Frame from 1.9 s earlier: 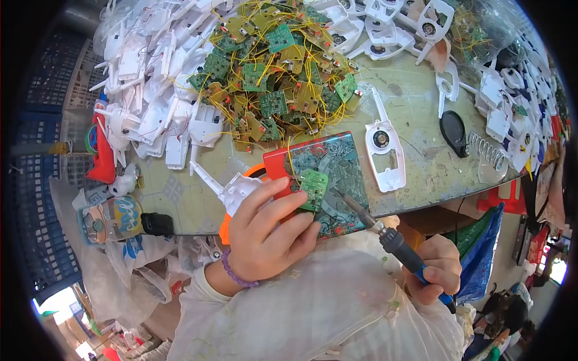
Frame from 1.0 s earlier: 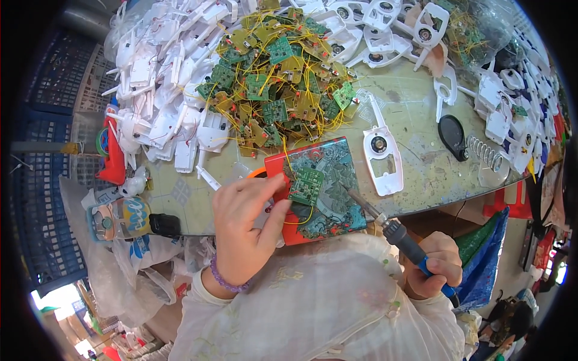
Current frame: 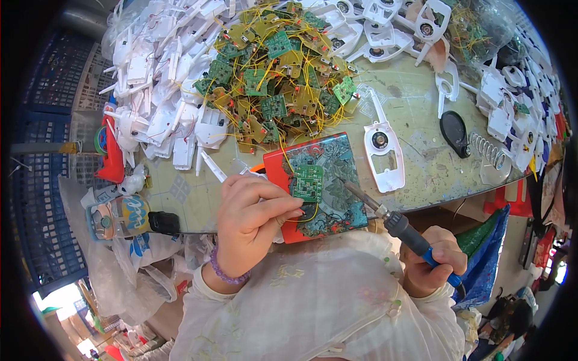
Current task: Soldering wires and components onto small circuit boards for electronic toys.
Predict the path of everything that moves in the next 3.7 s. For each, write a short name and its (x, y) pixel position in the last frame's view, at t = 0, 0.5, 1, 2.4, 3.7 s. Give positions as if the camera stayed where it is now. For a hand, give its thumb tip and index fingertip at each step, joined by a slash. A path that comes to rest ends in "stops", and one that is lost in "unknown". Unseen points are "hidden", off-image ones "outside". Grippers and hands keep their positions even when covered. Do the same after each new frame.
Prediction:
blue and black soldering iron: (406, 233) (359, 152) (306, 154) (427, 189) (394, 230)
left hand: (291, 211)/(297, 203) (288, 210)/(290, 201) (296, 212)/(294, 201) (301, 219)/(297, 210) (299, 219)/(295, 213)
right hand: (441, 278)/(436, 253) (346, 241)/(350, 196) (320, 213)/(304, 187) (465, 283)/(456, 228) (447, 270)/(423, 246)

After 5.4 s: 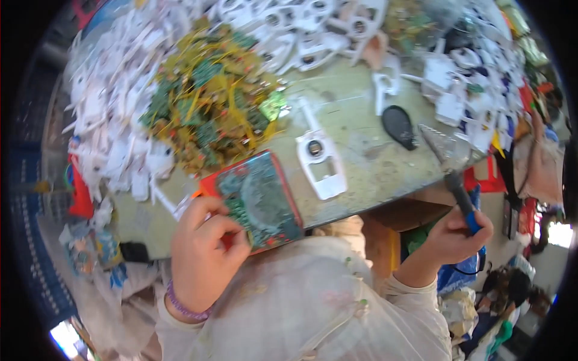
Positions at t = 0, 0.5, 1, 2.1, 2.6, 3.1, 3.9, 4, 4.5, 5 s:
blue and black soldering iron: (459, 191) (470, 161) (452, 160) (452, 160) (452, 160) (452, 160) (452, 160) (452, 160) (452, 160) (500, 173)
green circuit board with yellow wires: (237, 212) (238, 211) (202, 227) (178, 219) (184, 228) hidden hidden hidden hidden hidden
white toy front casing with speaker: (320, 162) (320, 162) (320, 162) (320, 162) (320, 162) (341, 149) (226, 213) (229, 213) (239, 213) (242, 213)
left hand: (236, 238)/(231, 235) (251, 220)/(224, 202) (204, 244)/(198, 209) (185, 233)/(168, 204) (211, 238)/(211, 232) (216, 231)/(207, 224) (220, 232)/(213, 223) (221, 233)/(218, 225) (218, 231)/(211, 225) (222, 224)/(216, 220)
right hand: (473, 223)/(474, 220) (465, 145)/(463, 145) (280, 233)/(273, 202) (232, 227)/(217, 222) (221, 243)/(219, 234) (351, 154)/(356, 140) (233, 230)/(226, 223) (235, 228)/(230, 221) (392, 173)/(398, 173) (520, 193)/(516, 186)

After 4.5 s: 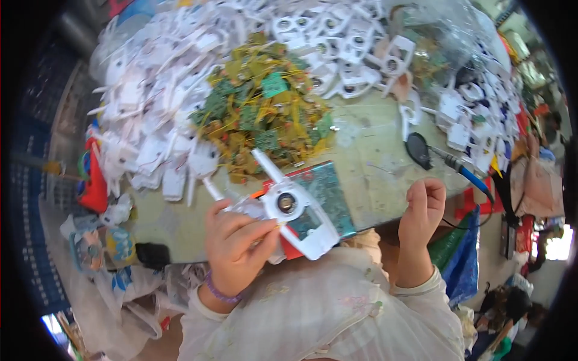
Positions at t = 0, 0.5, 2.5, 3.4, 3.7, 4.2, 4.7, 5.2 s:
blue and black soldering iron: (462, 170) (496, 183) (360, 234) (335, 215) (328, 219) (360, 232) (350, 231) (343, 233)
left hand: (273, 232)/(271, 224) (277, 226)/(276, 221) (282, 221)/(277, 223) (261, 248)/(268, 239) (270, 234)/(273, 227) (278, 225)/(279, 222) (280, 229)/(281, 224) (280, 232)/(281, 226)
right hand: (415, 184)/(419, 185) (513, 197)/(510, 192) (382, 279)/(395, 257) (352, 261)/(364, 234) (345, 266)/(355, 239) (408, 270)/(400, 245) (402, 269)/(394, 245) (388, 266)/(387, 250)

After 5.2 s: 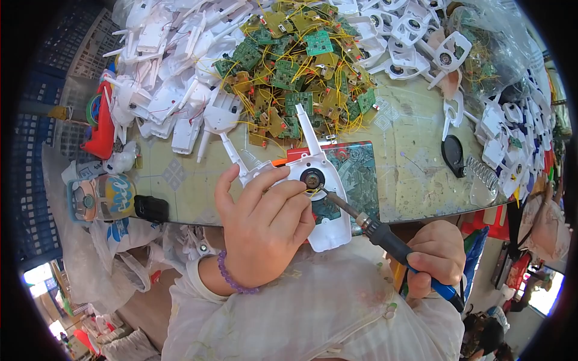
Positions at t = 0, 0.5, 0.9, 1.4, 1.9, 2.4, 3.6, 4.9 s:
blue and black soldering iron: (384, 236) (384, 243) (396, 230) (471, 193) (504, 198) (496, 188) stops
white toy back casing with antenna: (256, 175) (256, 175) (256, 175) (256, 175) (256, 175) (256, 175) (253, 207) (176, 236)
white toy front casing with speaker: (319, 197) (321, 196) (317, 197) (322, 196) (315, 199) (315, 199) (278, 190) (180, 227)
left hand: (298, 209)/(302, 204) (302, 206)/(302, 202) (300, 203)/(301, 200) (298, 202)/(299, 198) (266, 197)/(265, 181) (243, 194)/(251, 179) (262, 188)/(234, 142) (182, 237)/(173, 237)
right hand: (407, 276)/(411, 258) (399, 276)/(403, 263) (417, 251)/(418, 240) (485, 233)/(488, 219) (518, 206)/(513, 207) (491, 188)/(488, 192) (295, 246)/(272, 232) (311, 261)/(302, 268)

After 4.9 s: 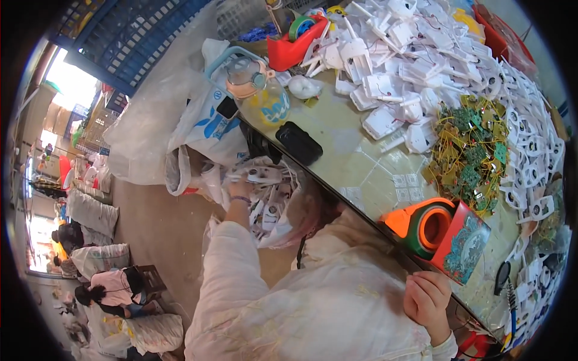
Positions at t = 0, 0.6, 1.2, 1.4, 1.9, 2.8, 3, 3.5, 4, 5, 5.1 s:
white toy back casing with antenna: hidden (378, 95) (379, 73) (399, 135) (429, 218) (412, 235) (412, 235) (412, 235) (418, 236) (440, 222) (440, 222)
green circuit board with yellow wires: hidden hidden hidden hidden hidden (497, 156) (498, 148) (497, 212) (453, 247) stops
white toy front casing with speaker: hidden hidden hidden hidden (540, 210) (487, 228) stops
left hand: (255, 183)/(245, 176) (359, 123)/(358, 103) (366, 71)/(365, 66) (388, 121)/(391, 113) (428, 248)/(443, 244) (498, 165)/(497, 154) (503, 140)/(498, 139) (491, 206)/(502, 208) (406, 233)/(424, 238) (432, 255)/(442, 249) (432, 253)/(441, 248)
right hand: (411, 284)/(412, 283) (456, 279)/(461, 279) (460, 280)/(467, 279) (445, 270)/(457, 263) (485, 244)/(491, 234) (469, 259)/(475, 255) (483, 257)/(489, 254) (511, 230)/(507, 215) (464, 260)/(473, 253) (446, 272)/(462, 268) (453, 271)/(468, 267)

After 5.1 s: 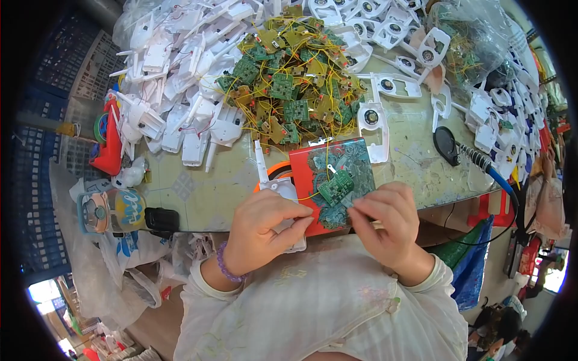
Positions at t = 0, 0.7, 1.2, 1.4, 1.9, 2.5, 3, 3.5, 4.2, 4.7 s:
blue and black soldering iron: (486, 166) (486, 166) (486, 166) (486, 166) (486, 166) (487, 164) (500, 183) (401, 259) (388, 257) (388, 256)
left hand: (305, 224)/(306, 214) (306, 221)/(307, 210) (311, 223)/(314, 215) (292, 237)/(302, 228) (303, 231)/(314, 218) (314, 209)/(323, 204) (312, 210)/(318, 206) (310, 212)/(316, 207) (312, 218)/(319, 208) (313, 219)/(320, 208)
right hand: (349, 216)/(355, 207) (329, 240)/(332, 228) (337, 219)/(338, 208) (343, 211)/(346, 202) (336, 210)/(341, 198) (500, 169)/(497, 170) (519, 194)/(513, 188) (410, 302)/(433, 280) (393, 299)/(413, 280) (393, 299)/(411, 279)

